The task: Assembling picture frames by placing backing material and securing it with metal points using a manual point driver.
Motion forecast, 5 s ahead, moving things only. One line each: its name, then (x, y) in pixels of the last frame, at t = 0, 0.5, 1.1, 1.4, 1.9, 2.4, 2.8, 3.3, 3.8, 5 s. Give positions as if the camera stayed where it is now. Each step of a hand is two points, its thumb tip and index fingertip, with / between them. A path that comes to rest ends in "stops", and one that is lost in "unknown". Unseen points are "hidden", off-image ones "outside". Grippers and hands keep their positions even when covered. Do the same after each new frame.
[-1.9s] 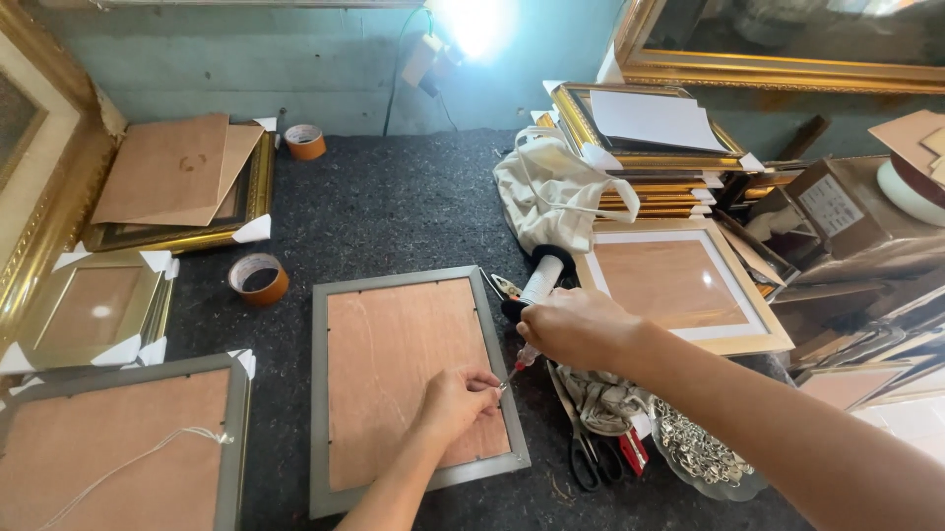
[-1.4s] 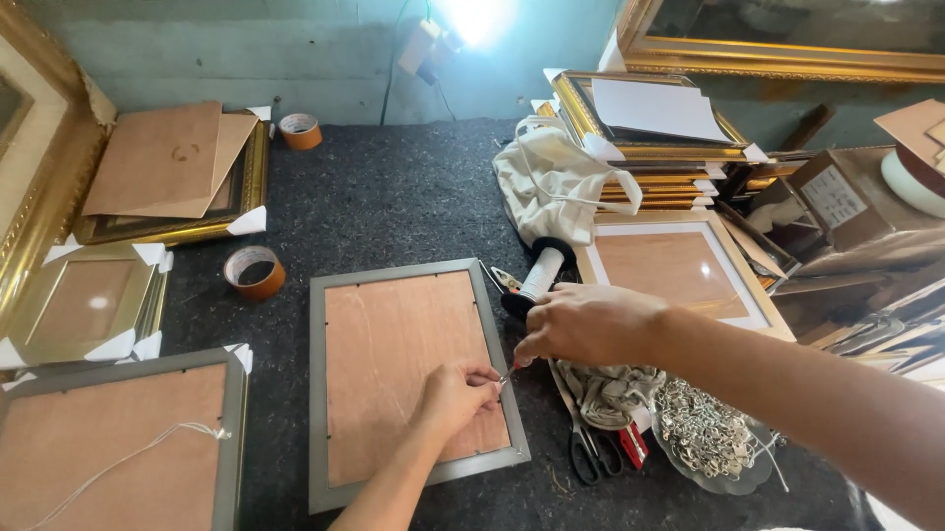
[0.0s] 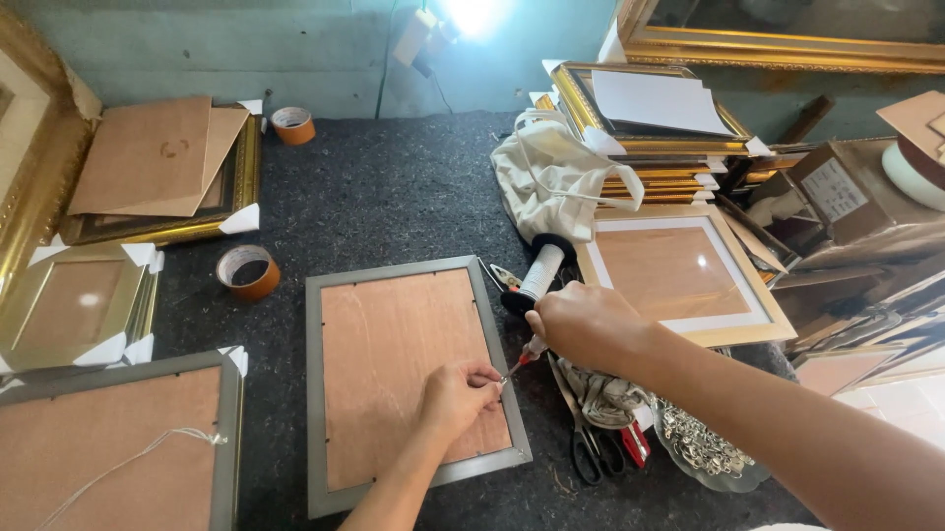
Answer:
right hand: (531, 319)/(551, 331) (563, 351)/(533, 357) (510, 334)/(522, 337) (519, 344)/(529, 326) (533, 345)/(539, 350) (537, 339)/(557, 345) (563, 352)/(520, 363) (534, 325)/(553, 339) (560, 342)/(552, 334) (524, 359)/(545, 349)

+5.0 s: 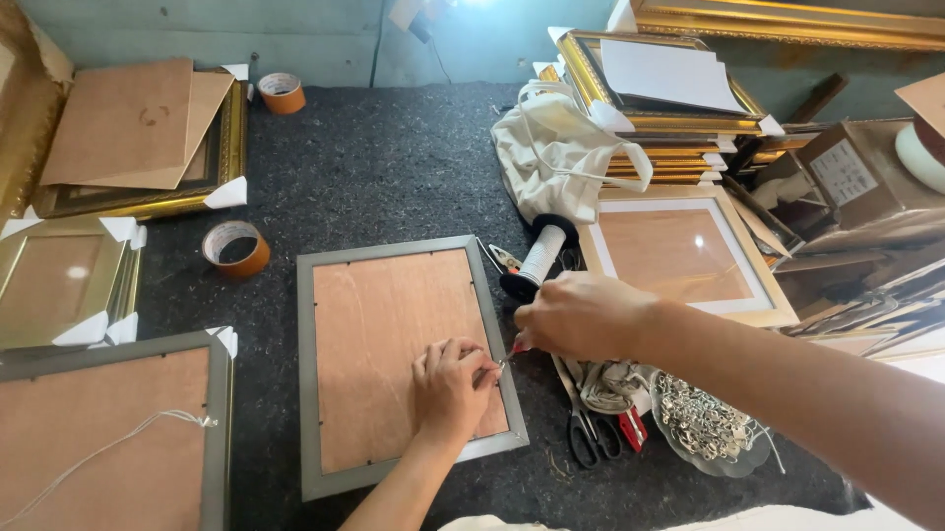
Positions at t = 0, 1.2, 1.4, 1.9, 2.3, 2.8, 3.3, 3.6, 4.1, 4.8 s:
right hand: (520, 342)/(542, 331) (536, 339)/(529, 346) (534, 315)/(534, 333) (557, 344)/(532, 358) (533, 327)/(526, 345) (568, 337)/(538, 342) (529, 340)/(517, 355) (531, 346)/(525, 345) (538, 358)/(536, 369) (553, 337)/(533, 331)

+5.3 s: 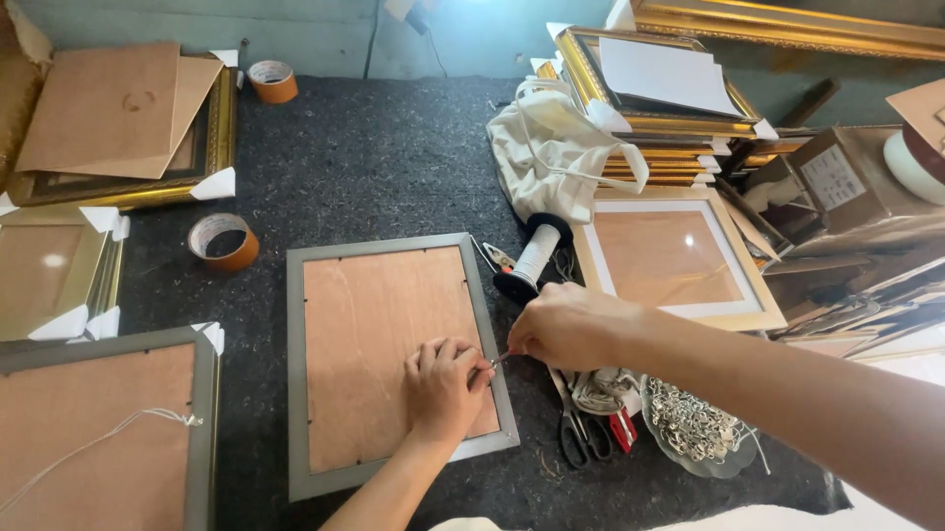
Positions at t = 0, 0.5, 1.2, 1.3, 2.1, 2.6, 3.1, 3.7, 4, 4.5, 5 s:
right hand: (528, 339)/(521, 355) (533, 351)/(532, 328) (525, 333)/(521, 340) (524, 337)/(523, 335) (527, 336)/(523, 338) (549, 342)/(534, 345) (524, 328)/(526, 348) (550, 351)/(510, 352) (535, 347)/(508, 357) (513, 351)/(525, 338) (512, 351)/(497, 361)

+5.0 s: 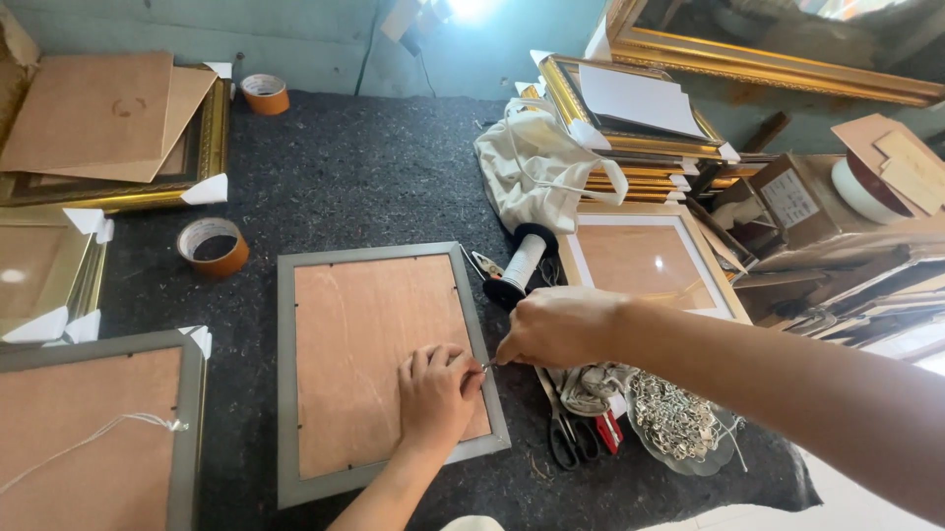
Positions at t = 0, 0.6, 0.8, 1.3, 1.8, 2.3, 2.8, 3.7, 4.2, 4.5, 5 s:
right hand: (510, 349)/(494, 361) (525, 347)/(530, 337) (547, 334)/(515, 347) (531, 327)/(502, 347) (532, 340)/(502, 355) (542, 328)/(508, 345) (521, 335)/(518, 346) (517, 323)/(517, 340) (535, 347)/(508, 350) (524, 341)/(507, 361) (517, 340)/(509, 332)

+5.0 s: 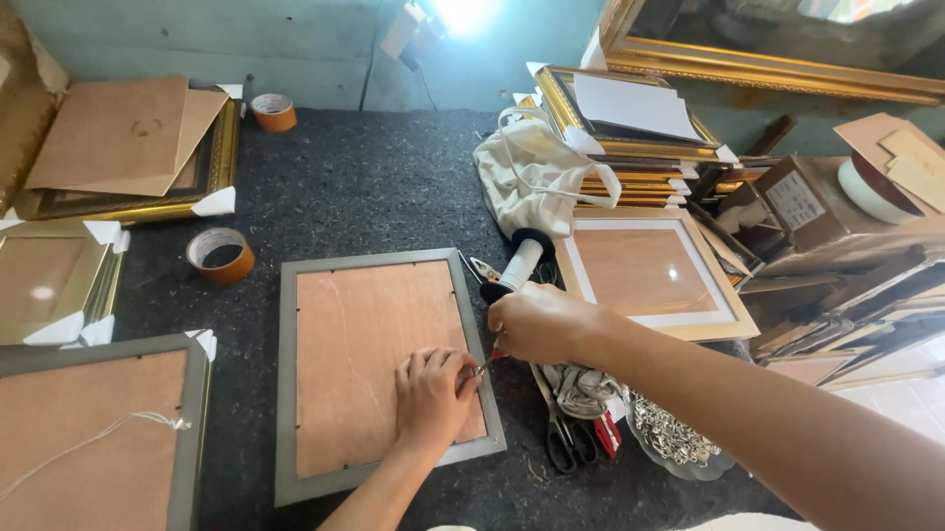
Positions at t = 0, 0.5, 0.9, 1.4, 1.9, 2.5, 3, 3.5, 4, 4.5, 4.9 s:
right hand: (504, 342)/(498, 335) (521, 344)/(494, 362) (503, 338)/(499, 353) (510, 361)/(530, 344) (508, 351)/(498, 368) (510, 333)/(533, 333) (505, 352)/(516, 370) (509, 339)/(498, 358) (538, 341)/(500, 362) (510, 331)/(498, 349) (513, 354)/(520, 341)

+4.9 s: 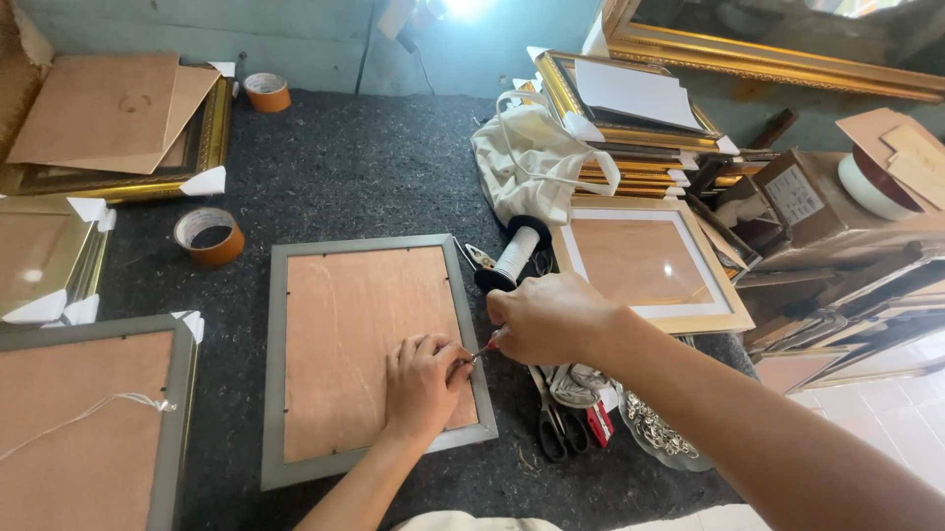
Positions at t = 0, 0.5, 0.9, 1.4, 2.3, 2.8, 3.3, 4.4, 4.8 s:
right hand: (503, 339)/(511, 327) (505, 334)/(491, 349) (511, 310)/(523, 336) (519, 330)/(491, 341) (492, 334)/(514, 327) (502, 322)/(498, 349) (495, 333)/(512, 341) (500, 336)/(510, 340) (501, 335)/(497, 349)

